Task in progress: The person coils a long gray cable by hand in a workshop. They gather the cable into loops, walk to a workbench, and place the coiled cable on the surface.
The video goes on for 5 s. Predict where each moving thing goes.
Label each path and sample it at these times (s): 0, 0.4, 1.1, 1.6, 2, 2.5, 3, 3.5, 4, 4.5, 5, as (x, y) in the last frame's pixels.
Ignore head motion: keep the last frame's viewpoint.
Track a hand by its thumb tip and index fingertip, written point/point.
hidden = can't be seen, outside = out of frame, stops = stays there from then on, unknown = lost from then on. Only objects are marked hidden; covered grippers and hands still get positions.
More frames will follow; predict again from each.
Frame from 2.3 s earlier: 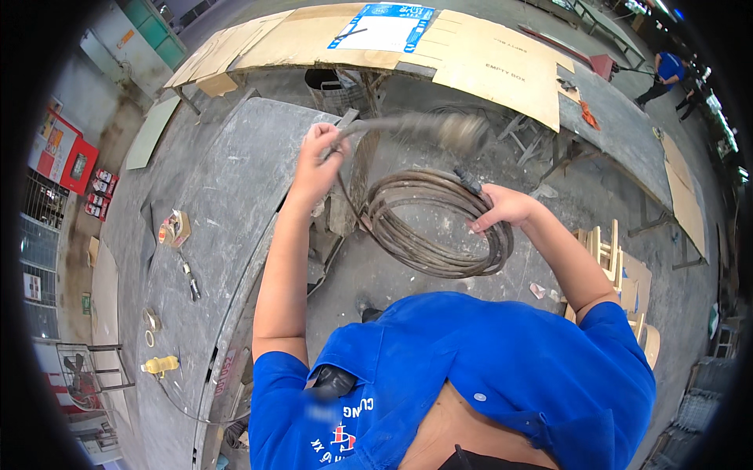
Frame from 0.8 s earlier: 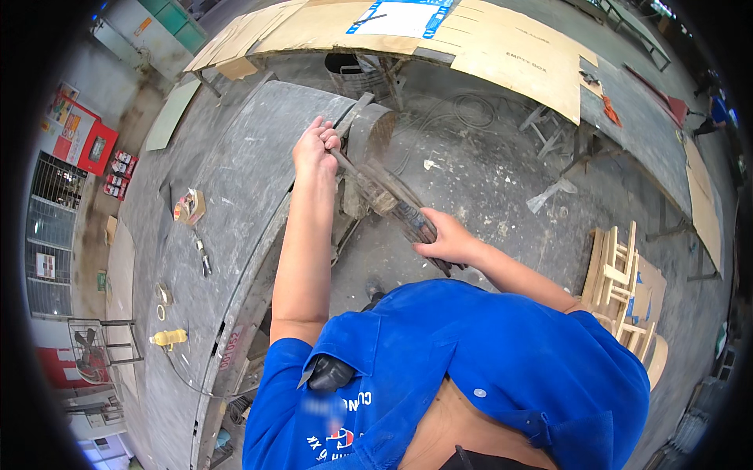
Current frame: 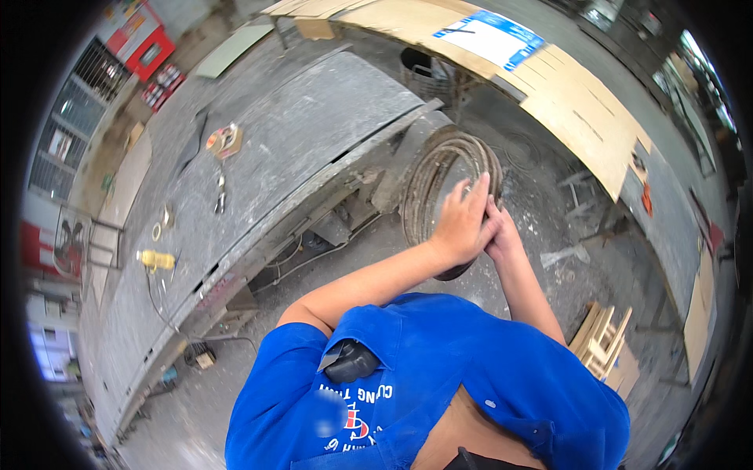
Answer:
coiled gray-brown cable: (449, 194) (397, 204) (296, 127) (289, 132) (289, 132) (289, 132) (289, 132) (289, 132) hidden hidden hidden
long gray cable with connector: (179, 331) (179, 331) (179, 331) (179, 331) (179, 331) (179, 331) (179, 331) (179, 331) (259, 417) (260, 418) (226, 421)
left hand: (497, 220)/(482, 174) (400, 199)/(383, 164) (299, 335)/(292, 337) (372, 366)/(370, 373) (352, 338)/(349, 346) (428, 359)/(433, 365) (379, 399)/(384, 401) (333, 411)/(340, 414) (314, 399)/(323, 402) (318, 401)/(329, 403) (270, 403)/(280, 402)
right hand: (486, 198)/(477, 192) (411, 199)/(408, 194) (307, 169)/(297, 152) (311, 181)/(293, 156) (288, 173)/(270, 154) (270, 280)/(253, 281) (210, 320)/(215, 319) (158, 277)/(168, 279) (161, 266)/(166, 272) (161, 266)/(167, 271) (188, 374)/(194, 373)

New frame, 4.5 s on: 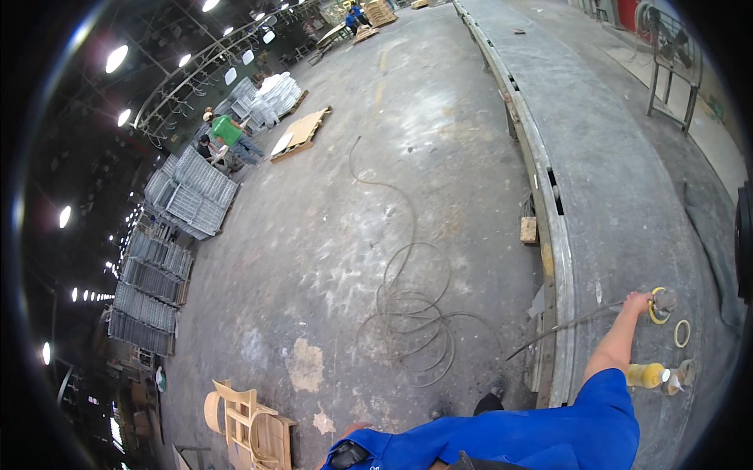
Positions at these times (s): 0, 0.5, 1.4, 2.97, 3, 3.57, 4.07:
long gray cable with connector: (414, 313) (406, 323) (336, 370) (245, 388) (246, 388) (345, 355) (334, 348)
left hand: (373, 424)/(370, 422) (399, 389)/(400, 385) (299, 339)/(307, 339) (364, 381)/(366, 352) (386, 390)/(388, 359) (335, 347)/(337, 351) (351, 349)/(351, 333)
right hand: (651, 290)/(641, 292) (493, 302)/(492, 309) (597, 338)/(596, 333) (108, 289)/(133, 310) (104, 287)/(127, 307) unknown

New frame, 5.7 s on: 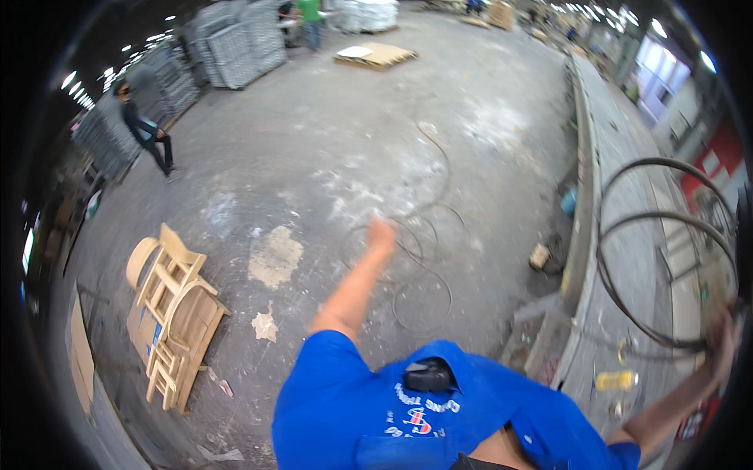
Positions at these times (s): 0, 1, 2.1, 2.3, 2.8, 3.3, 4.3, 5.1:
long gray cable with connector: (653, 258) (480, 278) (490, 140) (479, 110) (656, 239) (506, 283) (479, 277) (614, 166)
left hand: (391, 228)/(383, 223) (558, 207)/(554, 210) (517, 275)/(514, 227) (542, 271)/(537, 249) (438, 255)/(431, 256) (464, 211)/(459, 203) (539, 192)/(548, 186) (423, 299)/(423, 296)

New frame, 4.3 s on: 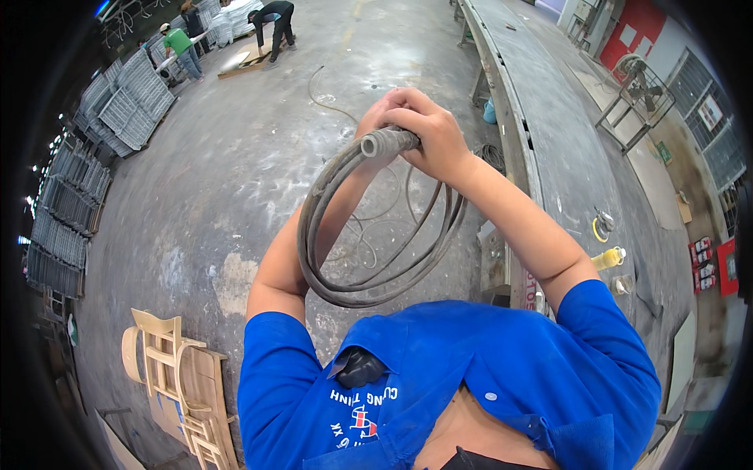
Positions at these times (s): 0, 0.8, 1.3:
long gray cable with connector: (379, 217) (492, 50) (541, 141)
left hand: (405, 107)/(416, 97) (374, 259)/(373, 256) (302, 210)/(302, 215)

